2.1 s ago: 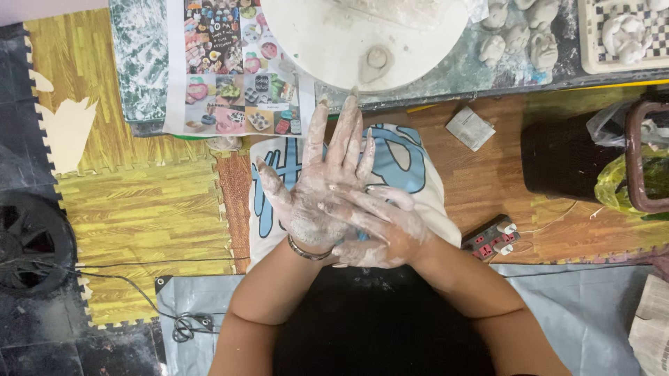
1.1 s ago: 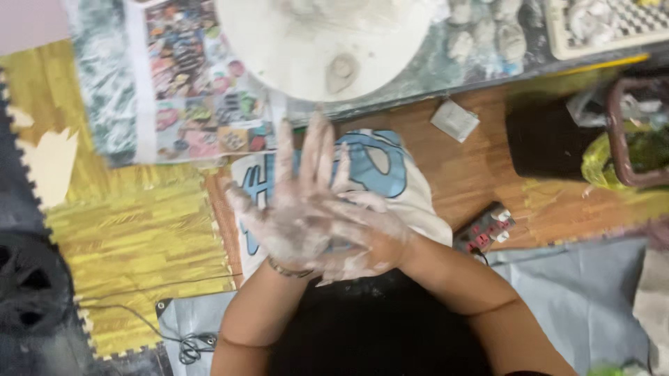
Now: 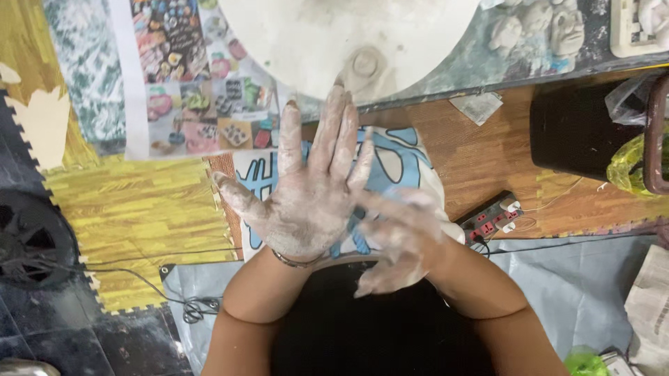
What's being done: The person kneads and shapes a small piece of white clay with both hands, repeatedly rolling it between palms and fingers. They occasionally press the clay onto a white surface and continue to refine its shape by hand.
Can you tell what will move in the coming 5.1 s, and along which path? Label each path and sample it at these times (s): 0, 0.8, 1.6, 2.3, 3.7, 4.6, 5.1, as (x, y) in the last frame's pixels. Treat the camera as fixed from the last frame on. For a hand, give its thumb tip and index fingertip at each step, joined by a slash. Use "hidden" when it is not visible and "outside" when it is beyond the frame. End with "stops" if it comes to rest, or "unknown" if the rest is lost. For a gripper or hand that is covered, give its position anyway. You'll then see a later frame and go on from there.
round white turntable board: (350, 40) (350, 40) (350, 40) (350, 40) (312, 57) hidden hidden
small round clay piece: (364, 65) (364, 65) (364, 65) hidden (330, 96) (331, 107) (333, 109)
left hand: (218, 177)/(291, 105) (201, 225)/(276, 134) (232, 180)/(300, 111) (255, 165)/(337, 114) (325, 203)/(285, 132) unknown
right hand: (355, 291)/(367, 274) (372, 280)/(380, 224) (355, 230)/(350, 187) (359, 217)/(353, 182) (348, 160)/(363, 141) (357, 170)/(369, 142) (360, 172)/(373, 145)

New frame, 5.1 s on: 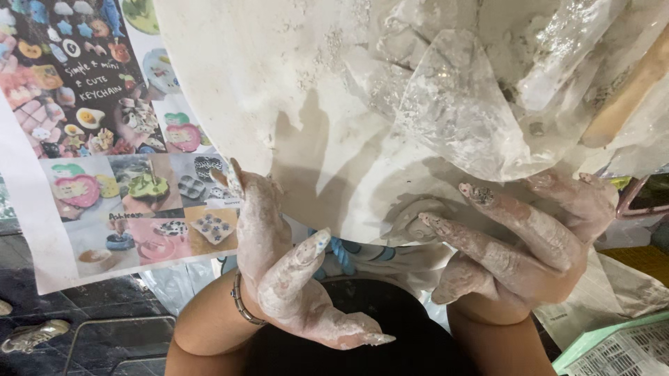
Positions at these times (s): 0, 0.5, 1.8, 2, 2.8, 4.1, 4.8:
small round clay piece: (420, 219) (417, 220) (412, 220) (413, 221) (416, 221) (426, 211) (437, 217)
right hand: (435, 309)/(443, 229) (452, 279)/(445, 218) (471, 315)/(482, 253) (472, 320)/(497, 263) (466, 326)/(543, 302) (466, 318)/(471, 223) (465, 320)/(504, 255)

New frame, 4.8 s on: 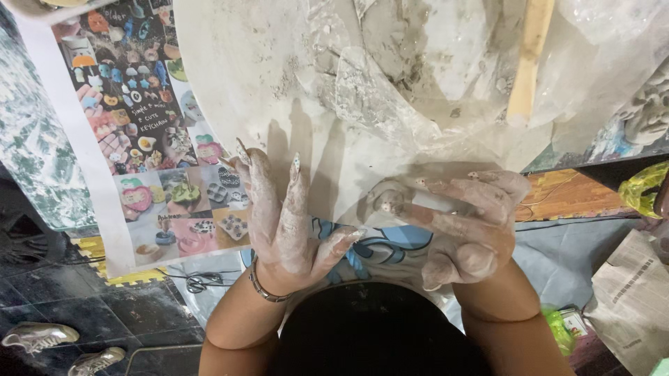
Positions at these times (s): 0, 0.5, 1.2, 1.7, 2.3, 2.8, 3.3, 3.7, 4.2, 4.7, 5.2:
round white turntable board: (361, 94) (362, 93) (370, 88) (387, 82) (378, 84) (376, 84) (377, 84) (377, 84) (376, 83) (377, 83) (370, 87)
small round clay piece: (387, 200) (388, 199) (392, 200) (392, 200) (425, 192) (425, 193) (427, 190) (428, 191) (432, 189) (432, 188) (375, 197)
left hand: (355, 235)/(298, 165) (355, 239)/(299, 166) (359, 238)/(307, 167) (396, 257)/(356, 192) (397, 263)/(365, 195) (398, 260)/(370, 195) (394, 259)/(369, 199) (394, 262)/(367, 200) (398, 261)/(370, 200) (397, 257)/(368, 200) (377, 248)/(336, 181)
right hand: (422, 288)/(428, 221) (427, 276)/(448, 208) (504, 210)/(551, 178) (421, 272)/(515, 222) (396, 272)/(456, 209) (412, 287)/(531, 288) (408, 274)/(514, 272) (427, 307)/(534, 303) (418, 280)/(534, 278) (420, 263)/(535, 259) (469, 261)/(543, 221)

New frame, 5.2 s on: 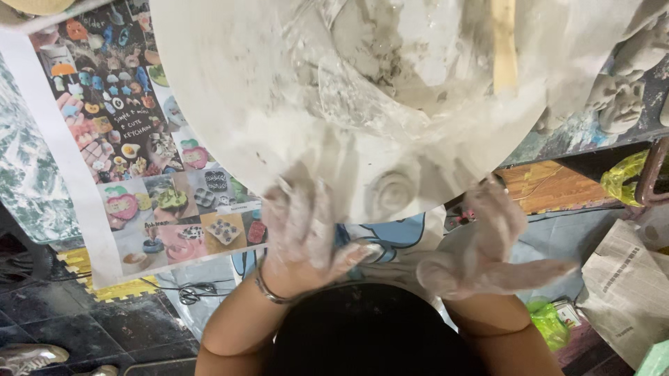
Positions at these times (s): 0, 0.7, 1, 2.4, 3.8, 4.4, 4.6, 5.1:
round white turntable board: (350, 89) (340, 97) (337, 97) (338, 106) (345, 73) (367, 73) (368, 67) (391, 51)
small round clay piece: (390, 193) (390, 193) (390, 193) (366, 199) (381, 180) stops
left hand: (366, 247)/(321, 183) (362, 242)/(298, 148) (360, 240)/(299, 148) (360, 244)/(311, 153) (376, 227)/(335, 161) (381, 231)/(372, 176) (382, 232)/(370, 176) (370, 232)/(346, 176)
right hand: (454, 254)/(521, 211) (396, 289)/(478, 299) (388, 298)/(492, 338) (404, 306)/(471, 288) (400, 270)/(478, 234) (382, 268)/(429, 175) (389, 274)/(450, 190) (380, 233)/(437, 165)

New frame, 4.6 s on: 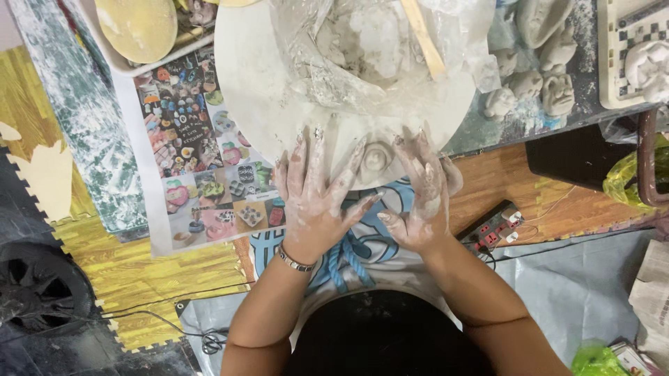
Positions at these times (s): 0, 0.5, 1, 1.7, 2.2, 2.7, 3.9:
round white turntable board: (345, 78) (356, 75) (314, 110) (300, 131) (334, 108) (342, 108) (325, 117)
left hand: (374, 197)/(357, 149) (365, 196)/(340, 145) (320, 163)/(299, 137) (315, 152)/(299, 133) (316, 140)/(307, 123) (320, 141)/(312, 122) (332, 176)/(321, 141)
right hand: (376, 209)/(407, 145) (372, 195)/(396, 132) (360, 199)/(380, 139) (348, 209)/(373, 158) (346, 189)/(385, 139) (349, 179)/(380, 151) (356, 197)/(363, 158)

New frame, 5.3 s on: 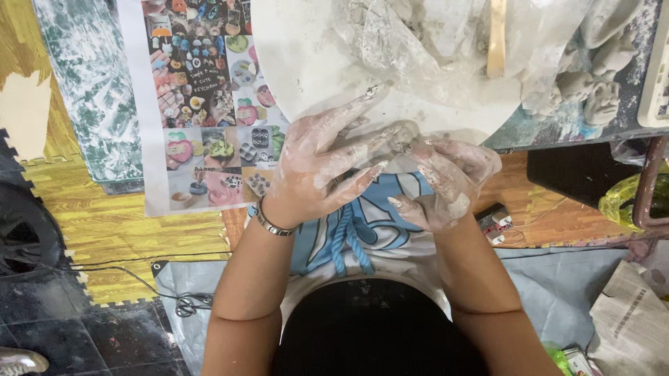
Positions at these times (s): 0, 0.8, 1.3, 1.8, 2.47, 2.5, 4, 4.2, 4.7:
small round clay piece: (400, 137) (400, 138) (400, 137) (402, 138) (405, 132) (405, 132) (401, 155) stops
left hand: (376, 168)/(379, 141) (374, 170)/(382, 140) (376, 170)/(380, 137) (375, 174)/(382, 142) (372, 170)/(368, 121) (370, 172)/(365, 123) (390, 203)/(362, 138) stops
right hand: (387, 200)/(417, 157) (389, 201)/(415, 158) (394, 202)/(420, 159) (390, 201)/(415, 159) (397, 230)/(419, 176) (399, 241)/(426, 183) (395, 207)/(396, 167) (393, 203)/(393, 164) (393, 214)/(390, 171)

